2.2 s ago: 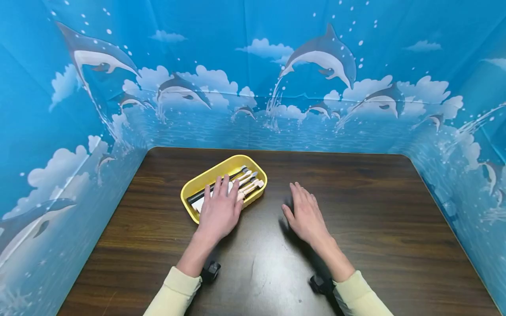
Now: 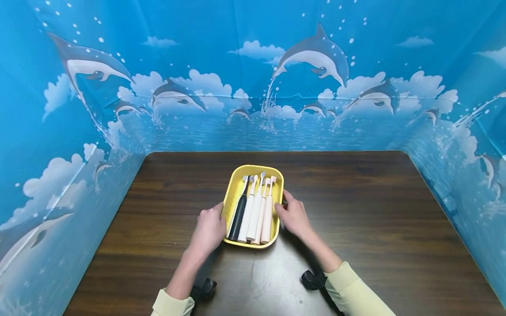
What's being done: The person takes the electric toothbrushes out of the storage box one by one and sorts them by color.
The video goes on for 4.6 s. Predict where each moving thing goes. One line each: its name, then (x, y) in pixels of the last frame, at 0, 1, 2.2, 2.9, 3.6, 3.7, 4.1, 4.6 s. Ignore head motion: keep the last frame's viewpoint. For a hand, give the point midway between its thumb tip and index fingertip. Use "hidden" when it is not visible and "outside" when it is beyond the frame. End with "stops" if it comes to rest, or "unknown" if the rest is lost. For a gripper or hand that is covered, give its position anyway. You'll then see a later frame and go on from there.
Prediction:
yellow storage box: (251, 205) (273, 210) stops
pink electric toothbrush: (268, 215) (268, 215) (283, 214) (284, 215) (285, 213) (285, 212) (294, 198) (318, 171)
left hand: (216, 210) (247, 220) (254, 224) stops
right hand: (273, 196) (293, 182) (274, 184) (272, 194) (275, 208) (277, 207) (286, 193) (310, 169)

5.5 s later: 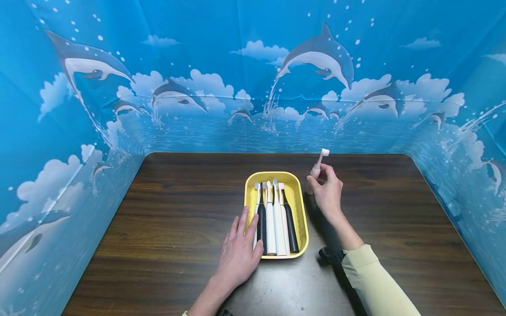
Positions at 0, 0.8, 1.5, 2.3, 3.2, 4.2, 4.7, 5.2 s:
white toothbrush with blue bristles: (278, 223) (278, 223) (278, 223) (278, 223) (278, 222) (283, 219) (285, 218) (301, 203)
right hand: (307, 170) (310, 170) (323, 164) (276, 182) (272, 185) (276, 206) (278, 208) (294, 197)

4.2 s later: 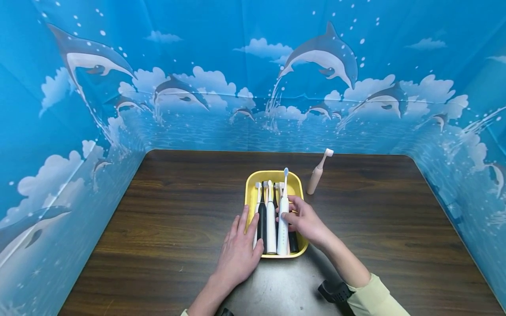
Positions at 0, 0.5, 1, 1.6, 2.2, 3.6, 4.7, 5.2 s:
white toothbrush with blue bristles: (284, 219) (286, 217) (302, 203) (327, 194) (348, 185) (365, 176) stops
right hand: (277, 206) (279, 207) (296, 196) (322, 185) (343, 179) (361, 173) (361, 172) (387, 170)

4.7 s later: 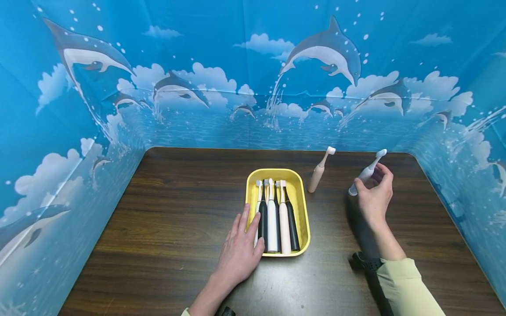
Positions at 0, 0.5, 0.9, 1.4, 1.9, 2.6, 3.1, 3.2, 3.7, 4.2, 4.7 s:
right hand: (363, 171) (390, 169) (353, 178) (298, 186) (281, 187) (275, 188) (275, 188) (273, 189) (269, 201) (270, 211) (271, 214)

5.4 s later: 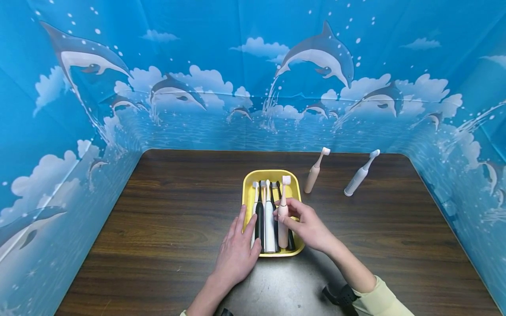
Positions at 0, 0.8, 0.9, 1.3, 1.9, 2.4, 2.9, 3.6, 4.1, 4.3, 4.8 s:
pink toothbrush with gold ring: (284, 216) (316, 189) (323, 185) (335, 181) (330, 179) (327, 178) (324, 177) stops
right hand: (272, 212) (306, 186) (312, 182) (326, 176) (323, 175) (319, 175) (317, 173) (329, 170) (284, 177) (274, 182) (267, 186)

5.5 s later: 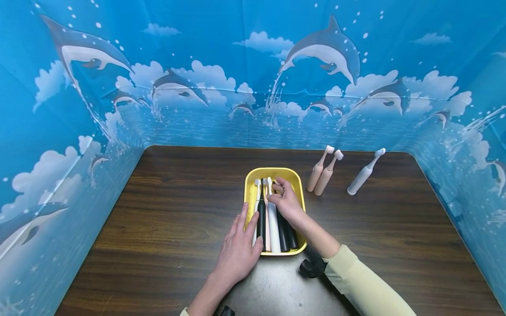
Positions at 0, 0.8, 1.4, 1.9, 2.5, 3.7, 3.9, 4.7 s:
white toothbrush with metallic ring: (274, 219) (271, 218) (272, 216) (274, 216) (272, 217) (279, 209) (283, 206) (311, 193)
right hand: (266, 187) (259, 200) (261, 208) (263, 209) (261, 212) (268, 203) (272, 201) (301, 187)

